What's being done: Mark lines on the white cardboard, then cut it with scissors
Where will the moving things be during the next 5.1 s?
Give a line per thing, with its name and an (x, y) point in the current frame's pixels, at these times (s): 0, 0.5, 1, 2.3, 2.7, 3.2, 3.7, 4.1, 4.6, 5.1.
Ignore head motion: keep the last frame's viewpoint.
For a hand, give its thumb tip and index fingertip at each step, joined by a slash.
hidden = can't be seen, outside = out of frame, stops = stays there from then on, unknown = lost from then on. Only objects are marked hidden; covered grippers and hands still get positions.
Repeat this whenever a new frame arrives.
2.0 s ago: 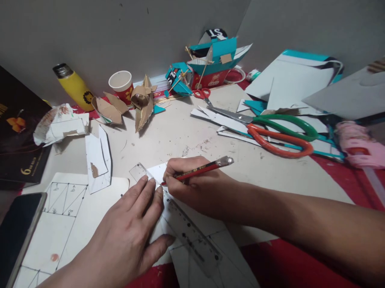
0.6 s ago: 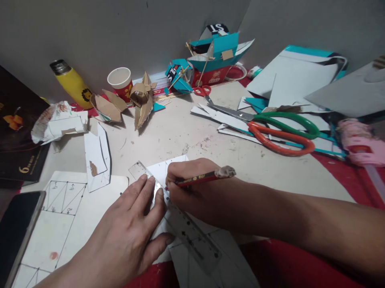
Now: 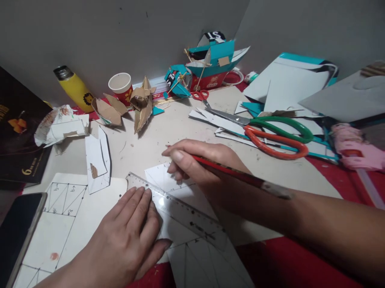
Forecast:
red and black pencil: (215, 166) (181, 161) (175, 160) (169, 132) (165, 143) (169, 137) stops
clear plastic ruler: (174, 208) (175, 215) (164, 225) (105, 201) stops
white cardboard with pencil lines: (192, 231) (192, 231) (192, 231) (192, 231) (185, 238) (185, 235) (177, 241) (161, 264) (151, 256) (147, 276)
scissors with orange and green handles: (255, 126) (255, 126) (255, 126) (255, 126) (255, 126) (255, 126) (255, 126) (255, 126) (249, 126) (267, 126)
left hand: (164, 236)/(160, 209) (160, 227)/(162, 203) (154, 241)/(156, 226) (152, 209)/(141, 200) (155, 204)/(144, 196) (152, 203)/(144, 189) (152, 197)/(149, 186) (165, 239)/(162, 218) (148, 216)/(144, 196) (146, 229)/(145, 204)
right hand: (175, 155)/(168, 165) (168, 157)/(162, 151) (166, 156)/(163, 153) (172, 135)/(174, 125) (168, 143)/(170, 132) (189, 177)/(189, 168) unknown

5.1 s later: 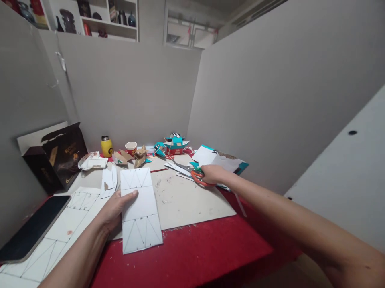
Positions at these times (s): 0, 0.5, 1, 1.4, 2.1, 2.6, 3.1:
white cardboard with pencil lines: (139, 206) (138, 215) (140, 209) (143, 151) (113, 169) (113, 167) (103, 164)
scissors with orange and green handles: (192, 168) (191, 163) (168, 167) (182, 151) (175, 141) (186, 116) hidden
left hand: (141, 192)/(140, 191) (143, 199)/(143, 195) (140, 193)/(142, 191) (129, 179)/(132, 178) (129, 179)/(132, 178) (132, 182)/(133, 181) (123, 178)/(127, 177)

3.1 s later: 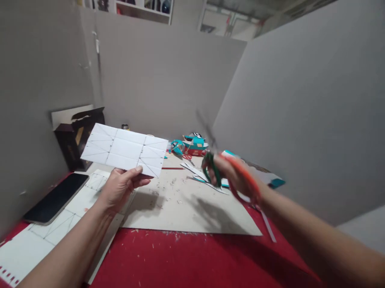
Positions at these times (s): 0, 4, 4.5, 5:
left hand: (145, 167)/(148, 168) (161, 174)/(163, 176) stops

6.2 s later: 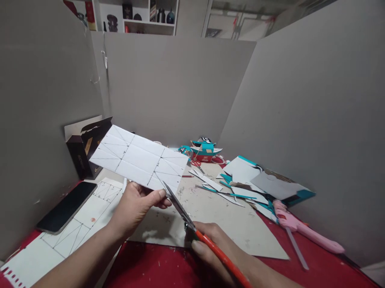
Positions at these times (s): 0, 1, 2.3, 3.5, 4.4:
white cardboard with pencil lines: (141, 159) (142, 160) (142, 161) (148, 163) (149, 167)
left hand: (167, 190)/(167, 194) (168, 191)/(167, 193) (162, 185)/(164, 192) (167, 186)/(166, 196) (171, 190)/(169, 202)
right hand: (190, 242)/(185, 250) (189, 241)/(193, 251) (190, 243)/(189, 252) (191, 243)/(199, 256) (191, 243)/(200, 255)

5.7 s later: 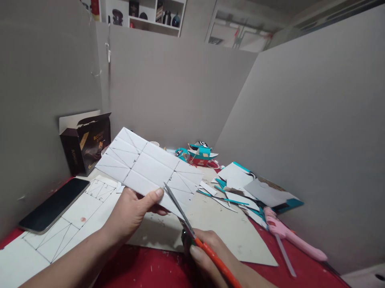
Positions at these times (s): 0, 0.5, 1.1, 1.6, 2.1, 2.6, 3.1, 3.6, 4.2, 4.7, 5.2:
white cardboard with pencil lines: (152, 169) (154, 169) (153, 169) (153, 169) (142, 164) (123, 154) (132, 157) (136, 159) stops
left hand: (166, 188)/(167, 194) (168, 190)/(166, 202) (166, 190)/(167, 198) (166, 188)/(167, 192) (156, 180)/(157, 177) (135, 164)/(132, 149) (141, 172)/(141, 166) (144, 175)/(146, 169) (146, 177)/(148, 171) (156, 185)/(153, 162) (156, 186)/(157, 168)
right hand: (191, 249)/(187, 259) (189, 246)/(193, 261) (189, 246)/(193, 260) (188, 247)/(196, 261) (191, 249)/(189, 261) (197, 243)/(203, 256) (196, 243)/(202, 257) (195, 245)/(199, 259) (195, 245)/(200, 260) (192, 245)/(197, 259) (201, 251)/(196, 262)

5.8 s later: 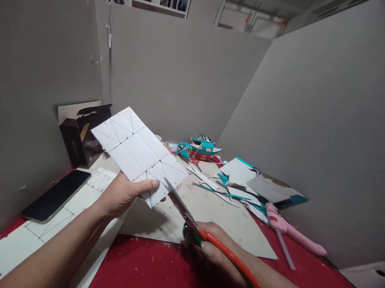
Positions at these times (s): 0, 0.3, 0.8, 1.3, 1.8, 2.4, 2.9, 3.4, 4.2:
left hand: (160, 181)/(162, 173) (161, 183)/(161, 166) (162, 183)/(162, 166) (161, 182)/(158, 158) (162, 183)/(160, 158) (163, 185)/(161, 162) (163, 186)/(161, 168) stops
right hand: (203, 244)/(199, 254) (201, 244)/(199, 254) (198, 245)/(201, 255) (210, 252)/(204, 255) (204, 246)/(199, 253) (198, 246)/(197, 252) stops

